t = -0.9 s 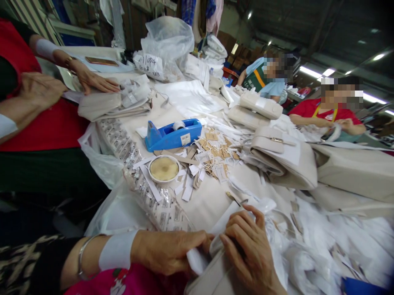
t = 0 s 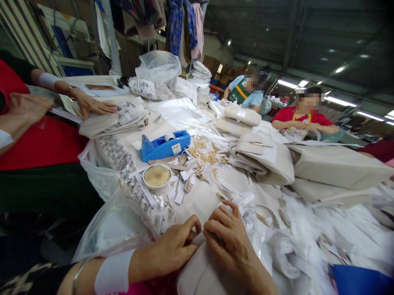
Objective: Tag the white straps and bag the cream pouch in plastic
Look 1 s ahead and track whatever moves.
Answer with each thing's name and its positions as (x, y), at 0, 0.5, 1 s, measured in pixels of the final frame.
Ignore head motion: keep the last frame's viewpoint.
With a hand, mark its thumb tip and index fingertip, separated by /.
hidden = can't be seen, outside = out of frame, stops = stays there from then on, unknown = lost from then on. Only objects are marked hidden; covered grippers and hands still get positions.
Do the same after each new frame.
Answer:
cream pouch with white-wrapped straps: (203, 272) (240, 210) (211, 243)
right hand: (210, 228)/(207, 238) (207, 208)/(208, 217) (203, 222)/(206, 232)

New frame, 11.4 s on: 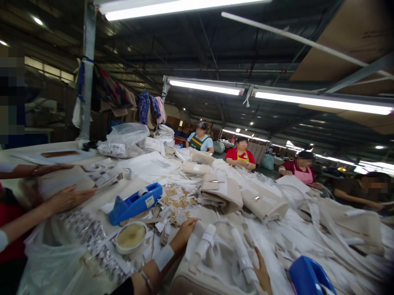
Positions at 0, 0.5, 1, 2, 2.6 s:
cream pouch with white-wrapped straps: (215, 269) outside outside (203, 282) outside
left hand: (199, 225)/(202, 225) (195, 244)/(203, 226) (198, 234)/(198, 225) outside/(185, 264) outside/(187, 270)
right hand: (252, 257)/(250, 242) (257, 262)/(257, 251) outside/(264, 283) (216, 274)/(203, 273) (223, 274)/(213, 282)

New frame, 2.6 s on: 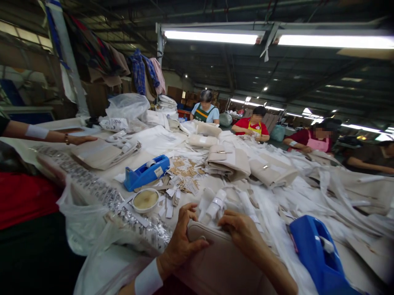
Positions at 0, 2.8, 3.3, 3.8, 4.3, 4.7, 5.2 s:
cream pouch with white-wrapped straps: (219, 256) (215, 239) (223, 249) (231, 249) (227, 248) (232, 249) (233, 247)
left hand: (208, 245)/(196, 224) (200, 220)/(202, 214) (204, 228)/(204, 227) (210, 224)/(203, 227) (203, 215)/(199, 212) (209, 217)/(203, 218) (207, 227)/(206, 221)

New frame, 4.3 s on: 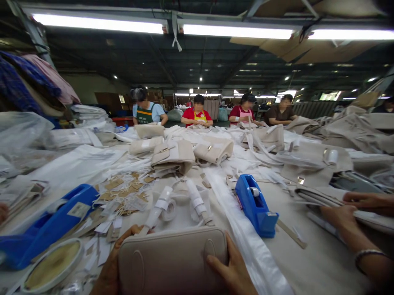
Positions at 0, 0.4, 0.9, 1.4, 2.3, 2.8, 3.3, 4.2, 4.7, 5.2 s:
cream pouch with white-wrapped straps: (174, 257) (178, 258) (186, 252) (188, 255) (189, 240) (184, 249) (181, 242) (185, 200) (186, 207) (185, 226)
left hand: (140, 239)/(138, 237) (141, 240)/(137, 244) (136, 256)/(144, 245) (149, 235)/(145, 227) (159, 252)/(181, 227) (163, 248)/(181, 227) (165, 222)/(179, 213) (181, 183)/(185, 181) (173, 185)/(178, 185) (178, 191)/(183, 188)
right hand: (211, 253)/(214, 231) (205, 238)/(211, 206) (205, 232)/(217, 208) (203, 226)/(214, 211) (192, 207)/(198, 199) (184, 206)/(176, 204) (175, 210)/(171, 214) (188, 186)/(182, 176) unknown

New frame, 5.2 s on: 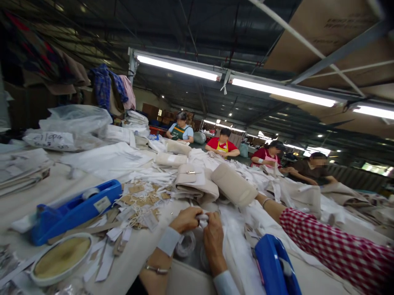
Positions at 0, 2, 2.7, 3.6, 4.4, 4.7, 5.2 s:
cream pouch with white-wrapped straps: (190, 270) (193, 264) (193, 264) (193, 264) (196, 285) (196, 284) (195, 281)
brown paper hang tag with string: hidden hidden (197, 196) (231, 238) (227, 237) (233, 235) (229, 231)
right hand: (210, 223)/(203, 218) (155, 192)/(158, 191) (203, 183)/(206, 186) (232, 216)/(234, 223) (225, 234)/(227, 222) (230, 227)/(237, 232) (228, 228)/(231, 225)

